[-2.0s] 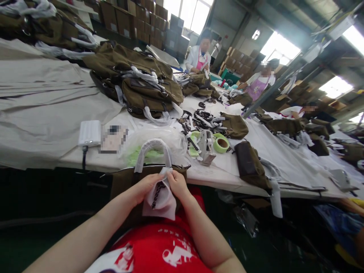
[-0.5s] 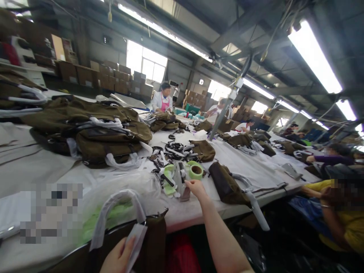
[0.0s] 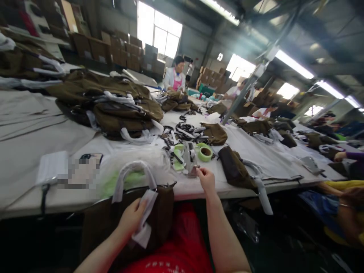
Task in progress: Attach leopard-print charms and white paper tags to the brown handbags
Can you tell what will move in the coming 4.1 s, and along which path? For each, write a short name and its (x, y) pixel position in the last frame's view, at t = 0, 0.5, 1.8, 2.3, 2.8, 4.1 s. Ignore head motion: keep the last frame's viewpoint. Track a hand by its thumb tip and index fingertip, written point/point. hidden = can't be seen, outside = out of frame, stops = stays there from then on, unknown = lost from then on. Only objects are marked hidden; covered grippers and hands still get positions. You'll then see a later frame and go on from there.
brown handbag with white-wrapped handles: (122, 224) (118, 236) (114, 228) (125, 226) (125, 227) (124, 239)
white paper handle wrap: (144, 218) (143, 226) (132, 236) (128, 244) (120, 247) (134, 228)
left hand: (146, 206)/(146, 212) (147, 205)/(146, 215) (143, 203)/(145, 219) (121, 251)/(126, 239) outside/(109, 266) (128, 250)/(138, 232)
right hand: (195, 173)/(195, 175) (190, 179)/(192, 183) (146, 213)/(148, 214) (126, 234)/(128, 236) (124, 239)/(129, 242) (133, 225)/(133, 232)

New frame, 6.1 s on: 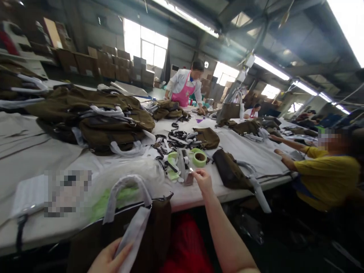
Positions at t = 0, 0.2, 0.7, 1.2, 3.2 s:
brown handbag with white-wrapped handles: hidden (123, 246) (120, 252) (119, 249) (117, 256)
white paper handle wrap: hidden (129, 253) (126, 261) (123, 264) (127, 264)
right hand: (193, 173)/(193, 176) (193, 178)/(194, 183) (149, 225)/(154, 229) (132, 247)/(141, 250) (193, 178)/(193, 182)

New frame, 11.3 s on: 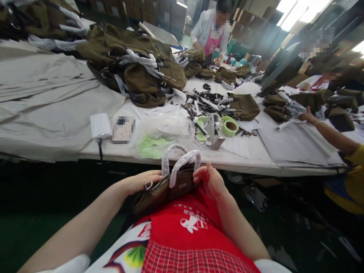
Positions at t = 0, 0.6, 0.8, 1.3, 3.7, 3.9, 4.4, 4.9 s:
brown handbag with white-wrapped handles: (165, 191) (164, 193) (165, 189) (166, 185) (177, 184) (168, 188) (165, 187) (161, 186)
left hand: (168, 182)/(172, 182) (171, 178)/(173, 178) (167, 172)/(170, 173) (159, 168)/(161, 168) unknown
right hand: (210, 161)/(197, 170) (180, 182)/(177, 181) (177, 177)/(172, 176) (159, 197)/(167, 201) (165, 188)/(161, 188) (163, 187)/(159, 189) (151, 192)/(150, 193) (170, 175)/(167, 176)

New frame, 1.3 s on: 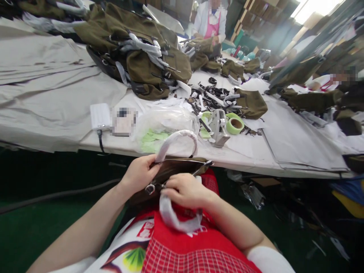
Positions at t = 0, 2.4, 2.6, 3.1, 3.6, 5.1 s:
brown handbag with white-wrapped handles: (168, 182) (179, 181) (170, 185) (167, 183) (163, 182) (159, 185)
right hand: (161, 194)/(168, 198) (167, 185)/(162, 184) (165, 183)/(160, 185) (152, 187)/(152, 188) (172, 172)/(169, 171) (159, 135)/(160, 137)

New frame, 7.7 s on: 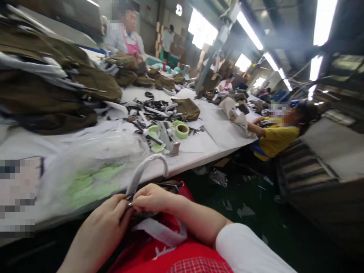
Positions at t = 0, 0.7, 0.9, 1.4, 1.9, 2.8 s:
brown handbag with white-wrapped handles: (151, 212) (136, 222) (128, 221) (130, 219) (132, 217) (134, 216)
left hand: (123, 215)/(125, 212) (109, 223)/(114, 216) (103, 222)/(107, 215) (102, 224)/(107, 220) stops
right hand: (129, 209)/(133, 214) (123, 214)/(126, 218) (138, 186)/(137, 190) (155, 160)/(155, 158) (163, 161)/(163, 162) (172, 157)/(172, 160)

